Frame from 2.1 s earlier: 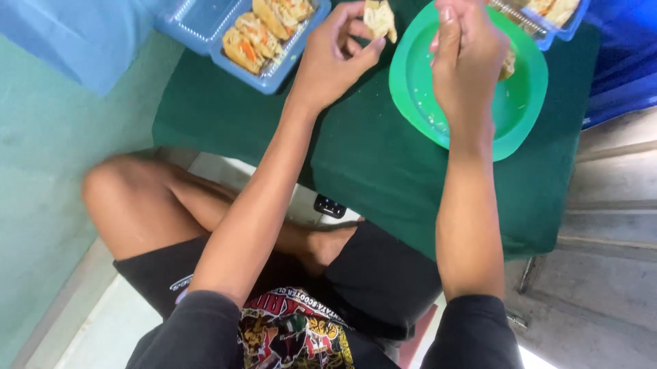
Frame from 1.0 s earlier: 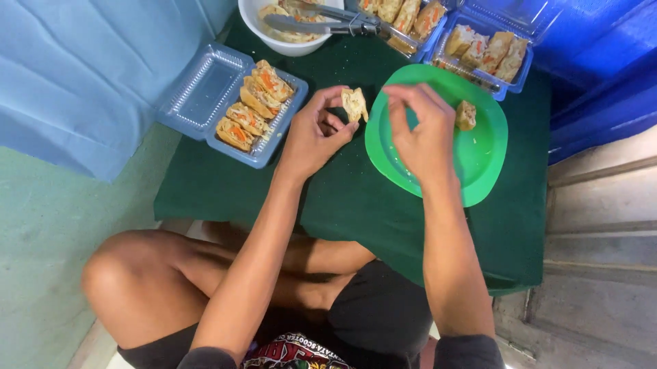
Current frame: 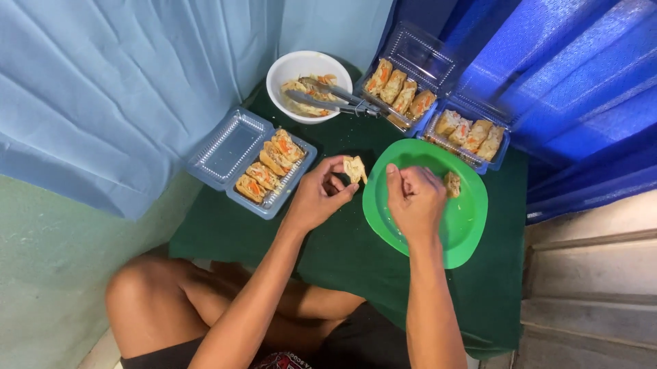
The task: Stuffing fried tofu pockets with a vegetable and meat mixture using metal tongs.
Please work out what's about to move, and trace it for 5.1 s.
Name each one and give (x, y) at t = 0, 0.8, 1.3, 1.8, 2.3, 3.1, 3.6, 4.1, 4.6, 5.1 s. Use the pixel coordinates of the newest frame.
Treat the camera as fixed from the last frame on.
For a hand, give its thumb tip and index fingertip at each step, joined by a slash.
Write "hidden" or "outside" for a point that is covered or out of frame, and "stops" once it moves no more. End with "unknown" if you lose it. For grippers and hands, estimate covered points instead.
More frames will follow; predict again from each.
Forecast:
fried tofu pocket: (354, 169) (350, 162) (344, 166) (349, 169) (349, 169) (270, 63) (263, 67) (265, 70) (272, 73) (275, 78)
metal tongs: (333, 98) (333, 98) (333, 98) (333, 98) (333, 98) (313, 72) (339, 53) (343, 57) (347, 58) (323, 44)
left hand: (354, 189)/(345, 161) (350, 181)/(343, 156) (346, 184)/(340, 160) (349, 189)/(341, 160) (348, 189)/(341, 161) (277, 77)/(264, 55) (269, 85)/(256, 64) (271, 87)/(258, 67) (279, 92)/(263, 63) (281, 93)/(263, 70)
right hand: (391, 164)/(399, 191) (393, 162)/(397, 184) (383, 162)/(391, 180) (379, 164)/(387, 180) (380, 166)/(375, 153) (319, 67)/(329, 54) (341, 46)/(356, 41) (349, 46)/(360, 49) (356, 50)/(362, 50) (341, 35)/(348, 31)

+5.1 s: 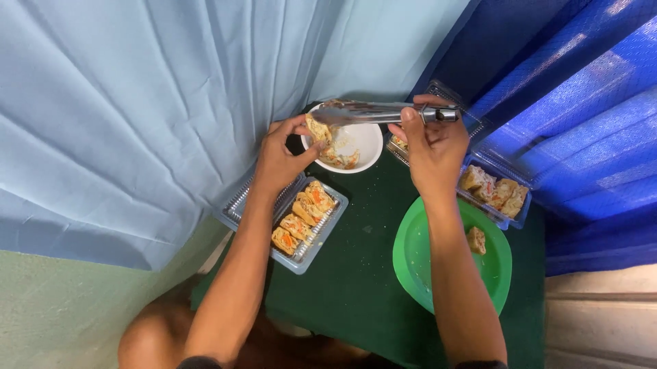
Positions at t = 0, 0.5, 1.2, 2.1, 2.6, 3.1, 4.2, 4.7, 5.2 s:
metal tongs: (384, 113) (377, 119) (392, 120) (382, 126) (393, 123) (388, 122) (366, 128) (366, 129) (398, 126)
right hand: (409, 110)/(414, 103) (391, 121)/(400, 110) (413, 120)/(419, 111) (393, 121)/(402, 118) (408, 118)/(412, 116) (400, 116)/(407, 114) (378, 129)/(385, 120) (378, 129)/(388, 120) (412, 121)/(419, 113)

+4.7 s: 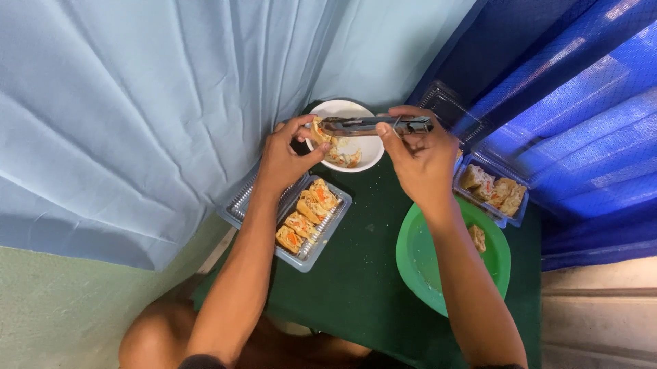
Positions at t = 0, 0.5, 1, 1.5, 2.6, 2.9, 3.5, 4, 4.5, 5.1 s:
metal tongs: (375, 126) (403, 124) (398, 130) (395, 128) (382, 117) (383, 116) (376, 135) (375, 138) (413, 127) (394, 132)
right hand: (384, 128)/(393, 118) (415, 120)/(422, 112) (405, 127)/(411, 122) (406, 122)/(412, 119) (399, 112)/(406, 104) (397, 113)/(406, 102) (390, 134)/(400, 124) (377, 140)/(390, 130) (420, 126)/(427, 118) (398, 135)/(407, 125)

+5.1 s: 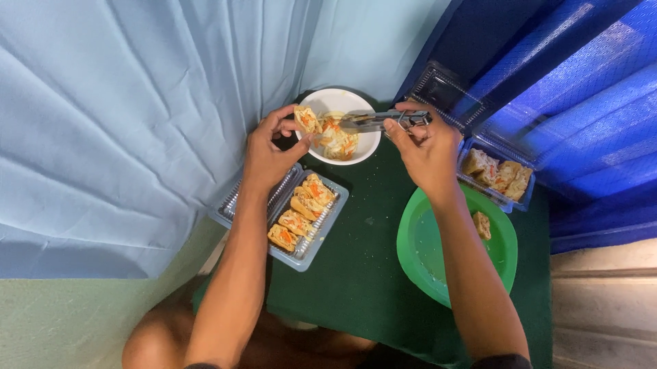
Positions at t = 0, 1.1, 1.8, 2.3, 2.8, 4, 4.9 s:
fried tofu pocket: (307, 120) (308, 122) (306, 122) (306, 122) (305, 122) (334, 159) (371, 217)
metal tongs: (383, 120) (382, 108) (393, 104) (377, 122) (377, 108) (397, 176) hidden
left hand: (313, 139)/(297, 109) (315, 142)/(298, 111) (313, 140)/(297, 111) (314, 141)/(298, 112) (315, 141)/(299, 112) (337, 182)/(321, 150) (376, 233)/(362, 213)
right hand: (387, 123)/(395, 111) (407, 101)/(410, 94) (411, 106)/(419, 94) (384, 125)/(391, 116) (406, 102)/(409, 93) (404, 195)/(426, 183) unknown

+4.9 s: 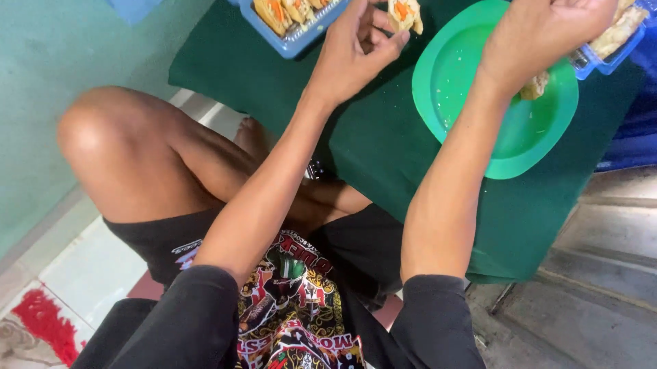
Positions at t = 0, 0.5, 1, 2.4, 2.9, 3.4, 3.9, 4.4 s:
fried tofu pocket: (404, 13) (398, 15) (402, 7) outside outside (359, 17) (365, 30) (365, 31)
left hand: (402, 43)/(395, 2) (398, 40)/(390, 12) (399, 43)/outside (395, 13)/outside outside (359, 49)/outside (368, 60)/(357, 15) (367, 62)/(357, 15)

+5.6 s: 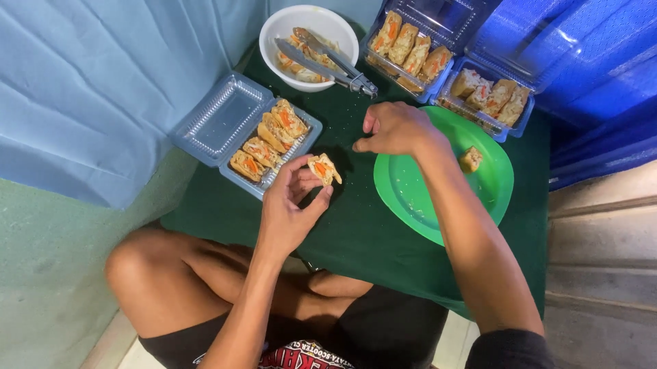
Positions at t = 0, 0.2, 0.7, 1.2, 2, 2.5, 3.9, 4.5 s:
fried tofu pocket: (323, 169) (324, 168) (324, 169) (325, 169) (325, 169) (326, 167) (325, 169) (307, 151)
left hand: (332, 191)/(313, 159) (333, 190)/(314, 157) (333, 190)/(314, 157) (334, 191)/(314, 158) (334, 189)/(315, 157) (334, 189)/(315, 156) (334, 190)/(316, 157) (318, 177)/(297, 138)
right hand: (358, 149)/(370, 136) (359, 145)/(371, 133) (362, 145)/(372, 132) (360, 143)/(373, 133) (362, 147)/(373, 131) (365, 141)/(374, 127) (363, 144)/(374, 122) (409, 143)/(398, 134)

